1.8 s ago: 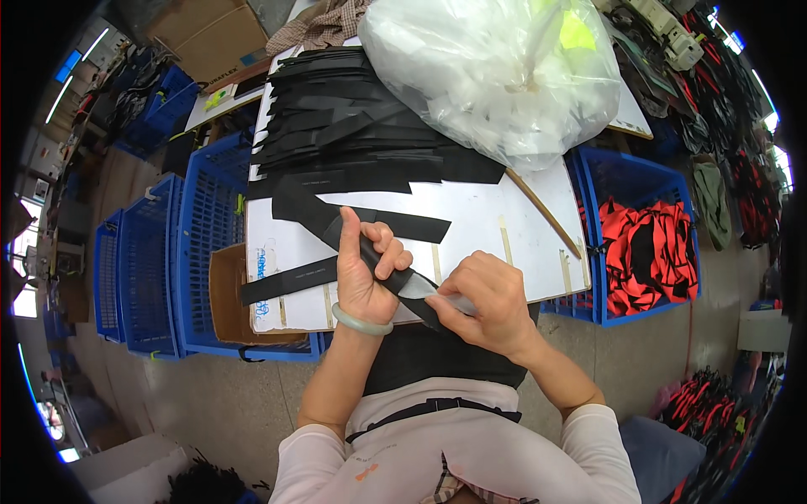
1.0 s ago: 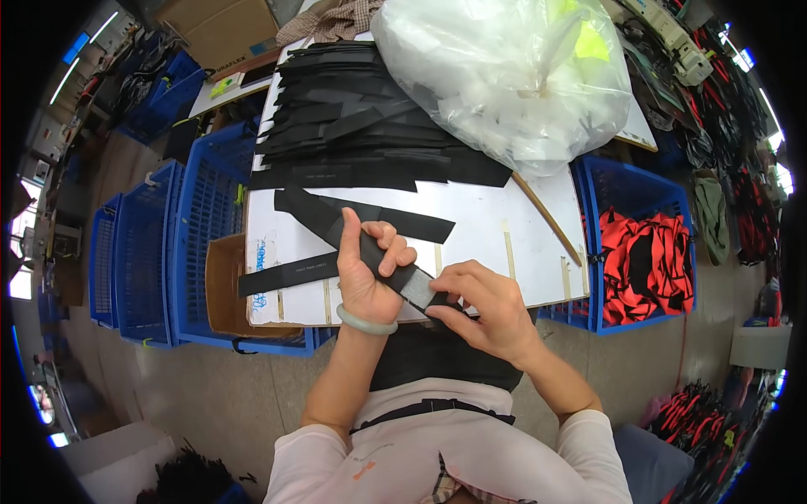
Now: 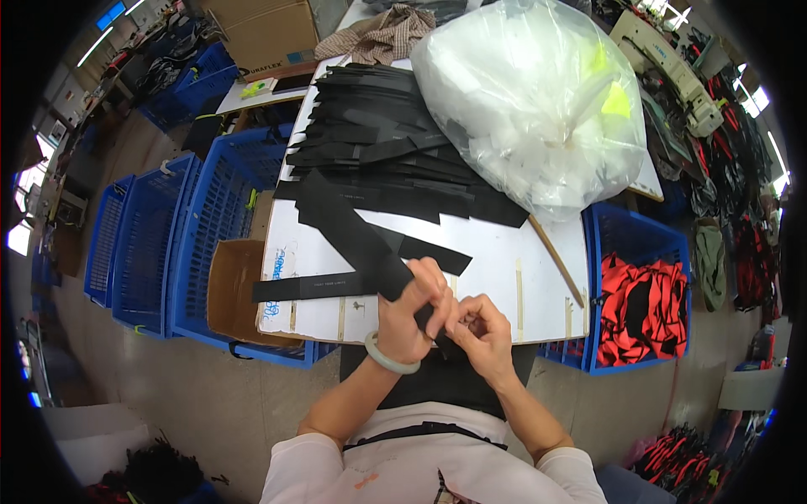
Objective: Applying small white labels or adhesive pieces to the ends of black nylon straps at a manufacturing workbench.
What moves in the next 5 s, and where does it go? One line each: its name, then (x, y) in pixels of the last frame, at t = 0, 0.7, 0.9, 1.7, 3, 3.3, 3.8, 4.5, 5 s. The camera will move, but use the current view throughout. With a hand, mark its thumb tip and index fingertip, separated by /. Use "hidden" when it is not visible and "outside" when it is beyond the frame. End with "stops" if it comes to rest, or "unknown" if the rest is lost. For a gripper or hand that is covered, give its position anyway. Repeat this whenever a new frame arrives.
black nylon strap: (381, 267) (417, 305) (409, 285) (486, 321) (478, 320) stops
left hand: (423, 276)/(431, 301) (484, 337)/(477, 342) (455, 302)/(465, 328) (467, 358)/(490, 320) (479, 353)/(505, 321) (488, 350)/(507, 324) (486, 349)/(505, 323) (495, 347)/(509, 322) (485, 347)/(503, 323)
right hand: (443, 327)/(455, 319) (468, 340)/(481, 340) (474, 338)/(483, 336) (521, 344)/(526, 327) (522, 344)/(521, 328) (525, 344)/(526, 328) (525, 344)/(525, 328) (525, 339)/(530, 326) (518, 341)/(525, 328)

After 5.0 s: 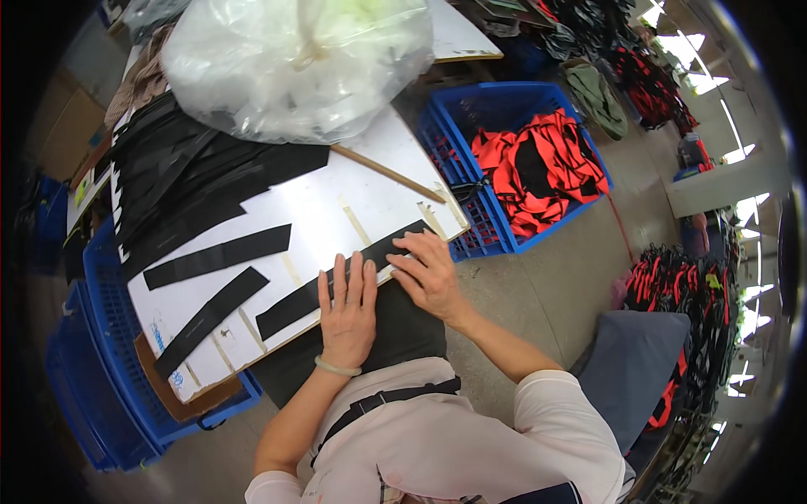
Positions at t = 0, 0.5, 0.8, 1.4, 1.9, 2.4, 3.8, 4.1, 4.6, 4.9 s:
black nylon strap: (343, 278) (344, 278) (332, 285) (332, 287) (302, 323) (195, 330) stops
black nylon strap: (217, 257) (217, 257) (217, 257) (217, 257) (217, 257) (219, 253) (251, 268) (265, 270) (266, 267) (258, 256)
small translucent white strip: hidden hidden hidden hidden hidden hidden hidden hidden (295, 134) (290, 234)
left hand: (369, 298)/(369, 266) (386, 294)/(375, 263) (387, 293)/(379, 257) (396, 294)/(384, 257) (347, 309)/(353, 286) (224, 334)/(217, 313) (236, 246)/(258, 231) (257, 243)/(279, 241) (259, 232)/(272, 224) (276, 232)/(276, 223)
right hand: (399, 273)/(395, 258) (326, 297)/(318, 284) (285, 316)/(277, 307) (281, 315)/(282, 305) (257, 237)/(256, 228) (232, 257)/(226, 237) (304, 104)/(315, 100) (309, 99)/(316, 100) (314, 125)/(315, 133) (298, 228)/(298, 225)

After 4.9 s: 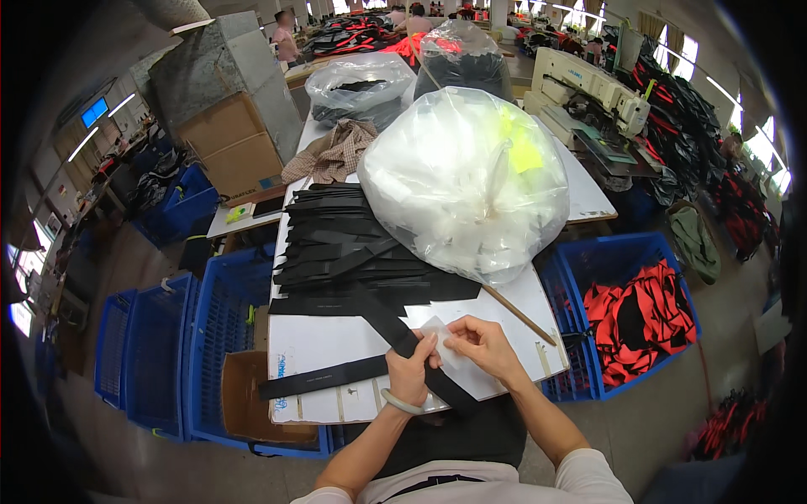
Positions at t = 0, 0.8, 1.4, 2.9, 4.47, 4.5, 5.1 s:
black nylon strap: (414, 349) (404, 358) (381, 362) (388, 362) (394, 367) (396, 368) (389, 357)
small translucent white strip: (441, 341) (438, 360) (466, 390) (448, 395) (428, 393) (426, 396) hidden
left hand: (433, 337)/(433, 331) (443, 360)/(438, 357) (413, 359)/(408, 362) (353, 322)/(372, 354) (373, 331)/(394, 353) (378, 332)/(398, 354) (384, 344)/(408, 362)
right hand: (450, 339)/(449, 337) (445, 376)/(453, 363) (462, 387)/(457, 388) (452, 406)/(461, 394) (440, 400)/(442, 390) (438, 399)/(440, 389) (435, 397)/(445, 388)

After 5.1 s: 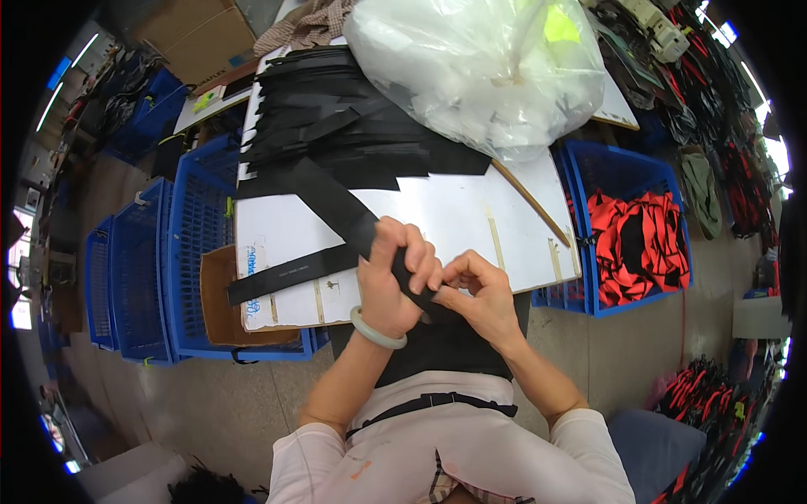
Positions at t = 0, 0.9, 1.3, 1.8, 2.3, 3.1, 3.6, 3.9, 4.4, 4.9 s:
black nylon strap: (376, 241) (412, 249) (475, 271) (463, 276) (462, 276) (461, 280) (463, 277) (461, 280) (464, 281) (458, 281)
left hand: (370, 222)/(401, 247) (407, 230)/(442, 232) (468, 317)/(486, 274) (462, 314)/(484, 276) (470, 318)/(488, 277) (476, 316)/(491, 280) (474, 310)/(491, 278) (479, 309)/(493, 278) (494, 306)/(502, 274) (496, 313)/(503, 276)
right hand: (431, 293)/(443, 282) (471, 291)/(474, 282) (504, 288)/(507, 276) (508, 302)/(508, 275) (509, 298)/(508, 274) (514, 297)/(512, 274) (514, 297)/(513, 273) (518, 297)/(518, 272) (414, 290)/(411, 274) (396, 290)/(405, 285)

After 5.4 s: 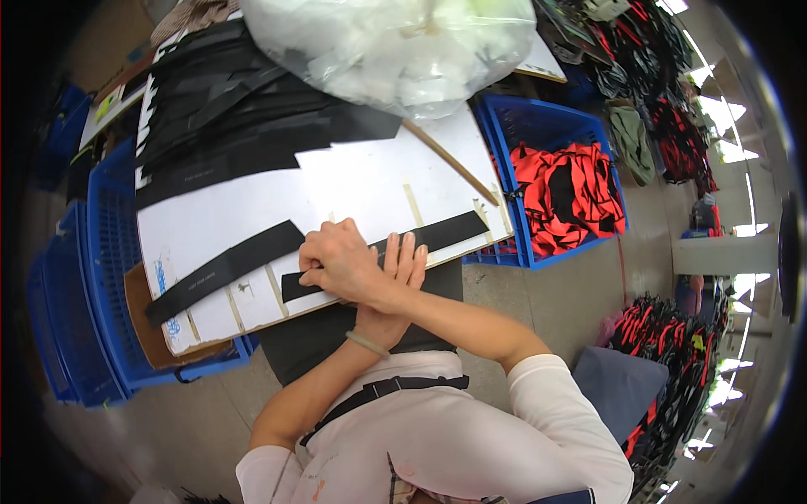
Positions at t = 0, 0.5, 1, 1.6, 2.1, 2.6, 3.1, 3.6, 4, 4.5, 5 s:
black nylon strap: (386, 255) (390, 250) (378, 248) (244, 263) (212, 252) stops
black nylon strap: (217, 170) (217, 170) (217, 170) (217, 170) (229, 162) (196, 217) (270, 216) (287, 200) (288, 184) (288, 189) (298, 228)
left hand: (418, 287)/(422, 249) (428, 280)/(434, 243) (419, 266)/(424, 244) (254, 279)/(260, 253) (219, 266)/(222, 241) (192, 219)/(203, 186) (278, 219)/(300, 187) (290, 177)/(309, 179) (274, 159)/(297, 163) (311, 160)/(316, 184) (298, 193)/(308, 224)
right hand: (306, 281)/(314, 274) (331, 250)/(328, 242) (360, 218)/(355, 214) (446, 184)/(442, 184) (249, 171)/(232, 149) (287, 214)/(275, 204) (344, 255)/(360, 251) (348, 242)/(360, 241) (343, 223)/(361, 197) (342, 231)/(354, 218) (383, 69)/(404, 69)

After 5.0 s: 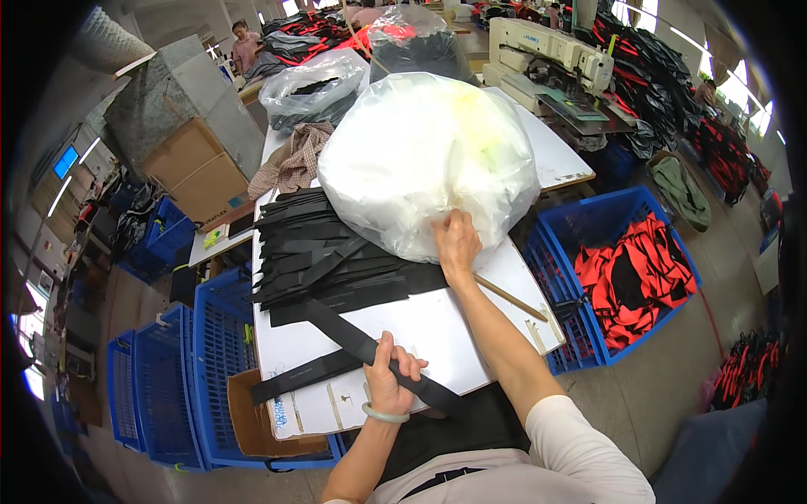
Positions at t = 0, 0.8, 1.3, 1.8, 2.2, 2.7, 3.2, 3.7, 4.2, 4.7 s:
black nylon strap: (385, 358) (376, 364) (377, 361) (380, 359) (378, 361) (379, 357) (371, 355) (361, 370) (345, 368) (351, 369)
small translucent white strip: hidden hidden hidden hidden (453, 233) (400, 336) (416, 345) (419, 389) (407, 385) (400, 387)
left hand: (383, 333)/(391, 354) (384, 341)/(389, 360) (387, 340)/(391, 359) (392, 337)/(395, 353) (390, 338)/(395, 347) (394, 336)/(392, 334) (401, 339)/(403, 343) (335, 335)/(361, 350) (320, 339)/(348, 352) (323, 343)/(351, 356)
right hand: (436, 227)/(452, 223) (443, 232)/(448, 233) (436, 231)/(441, 235) (429, 245)/(429, 241) (458, 240)/(459, 236) (407, 348)/(407, 339) (417, 355)/(418, 331) (421, 394)/(429, 388) (429, 397)/(436, 389) (418, 397)/(421, 389)

